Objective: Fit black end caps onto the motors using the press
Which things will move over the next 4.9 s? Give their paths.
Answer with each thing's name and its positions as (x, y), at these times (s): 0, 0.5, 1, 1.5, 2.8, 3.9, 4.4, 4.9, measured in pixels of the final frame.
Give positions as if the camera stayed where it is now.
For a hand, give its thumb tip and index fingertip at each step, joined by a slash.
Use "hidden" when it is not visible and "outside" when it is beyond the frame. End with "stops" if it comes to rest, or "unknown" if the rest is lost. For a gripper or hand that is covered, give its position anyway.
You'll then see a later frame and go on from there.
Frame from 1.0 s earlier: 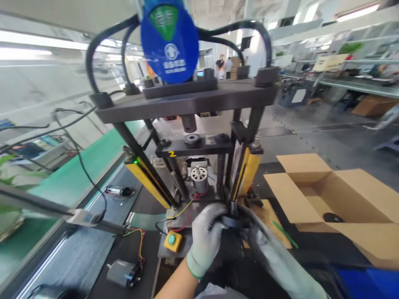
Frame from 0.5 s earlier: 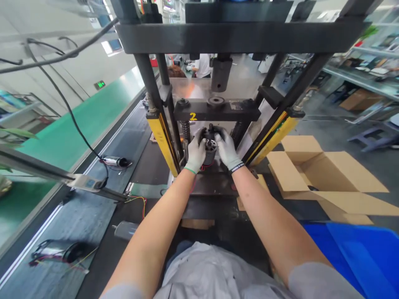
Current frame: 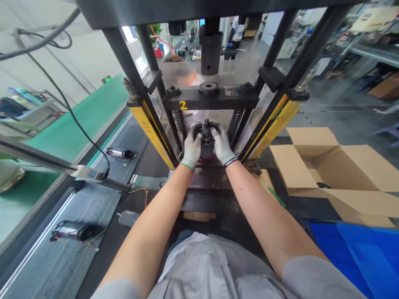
grey motor with wires: hidden hidden hidden hidden hidden (87, 279) (203, 234) (210, 227)
left hand: (203, 133)/(201, 125) (204, 135)/(202, 126) (203, 128)/(205, 123) (203, 128)/(205, 124) (85, 271)/(89, 266) (80, 267)/(84, 268) (201, 215)/(201, 210) (212, 214)/(220, 207)
right hand: (212, 128)/(209, 124) (215, 127)/(209, 126) (216, 125)/(208, 126) (215, 126)/(209, 125) (186, 220)/(176, 206) unknown

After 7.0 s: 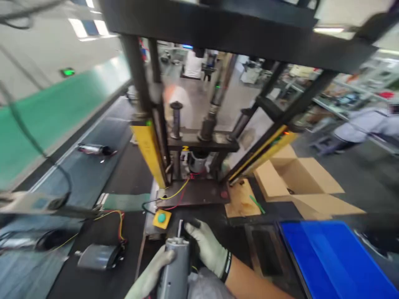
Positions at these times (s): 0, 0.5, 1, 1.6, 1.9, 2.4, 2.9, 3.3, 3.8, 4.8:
grey motor with wires: (175, 271) (206, 250) (220, 266) (220, 261) (219, 266) (238, 266) (251, 266) (246, 264) (240, 271) hidden
green applicator stick: (257, 204) (257, 204) (257, 204) (259, 210) (258, 210) (269, 213) (246, 220) (255, 218) (258, 206) (250, 209)
left hand: (175, 249)/(184, 243) (194, 216)/(195, 214) (206, 236)/(205, 237) (221, 238)/(213, 241) (219, 241)/(211, 244) (236, 240)/(232, 240) (256, 244)/(251, 236) (251, 242)/(246, 236) (241, 245)/(236, 240) unknown

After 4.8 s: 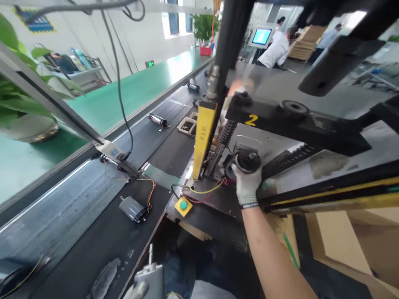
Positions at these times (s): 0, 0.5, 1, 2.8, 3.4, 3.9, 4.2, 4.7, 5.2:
black end cap: (249, 159) (184, 203) (106, 255) outside (46, 281) (61, 273) (69, 268) (80, 260) (80, 260)
grey motor with wires: (238, 168) (184, 213) (111, 273) outside (66, 289) (80, 280) (87, 276) (94, 270) (94, 270)
grey motor with wires: hidden hidden outside outside outside outside outside outside (155, 294)

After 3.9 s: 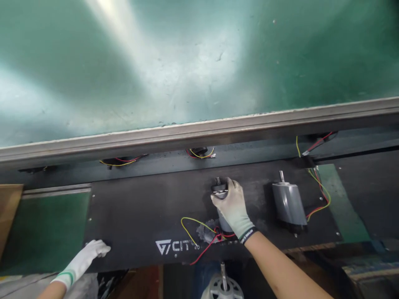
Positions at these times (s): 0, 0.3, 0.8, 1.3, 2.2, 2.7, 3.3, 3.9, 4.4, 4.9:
grey motor with wires: (226, 291) (229, 286) outside hidden hidden hidden hidden hidden hidden hidden
left hand: (111, 244)/(103, 256) (109, 251)/(112, 250) outside/(246, 285) unknown
right hand: (214, 194)/(226, 179) (215, 194)/(227, 179) (234, 207)/(244, 189) unknown

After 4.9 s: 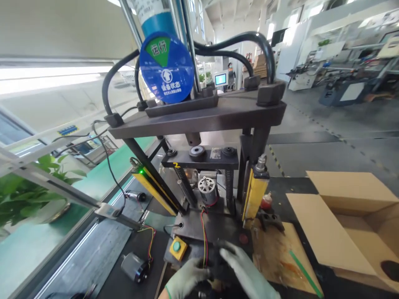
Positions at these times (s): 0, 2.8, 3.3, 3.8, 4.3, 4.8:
black end cap: (391, 270) (396, 238) (288, 291) (203, 216) (205, 180) (204, 183)
right hand: (223, 251)/(219, 243) outside (314, 297)/(302, 280) unknown

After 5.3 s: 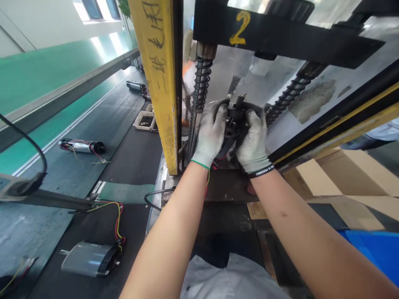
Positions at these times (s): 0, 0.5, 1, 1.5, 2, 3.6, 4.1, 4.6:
grey motor with wires: (90, 259) (90, 259) (90, 259) (90, 259) (90, 259) outside outside outside
black end cap: (238, 112) (238, 110) (239, 112) (239, 112) (233, 121) stops
left hand: (224, 105)/(231, 100) (224, 106)/(231, 102) (227, 105)/(231, 100) (228, 101)/(233, 100) (222, 149)/(215, 128) (71, 272)/(59, 289) unknown
right hand: (250, 112)/(243, 105) (251, 110)/(240, 104) (250, 110)/(242, 107) (246, 114)/(243, 107) (256, 147)/(263, 116) unknown

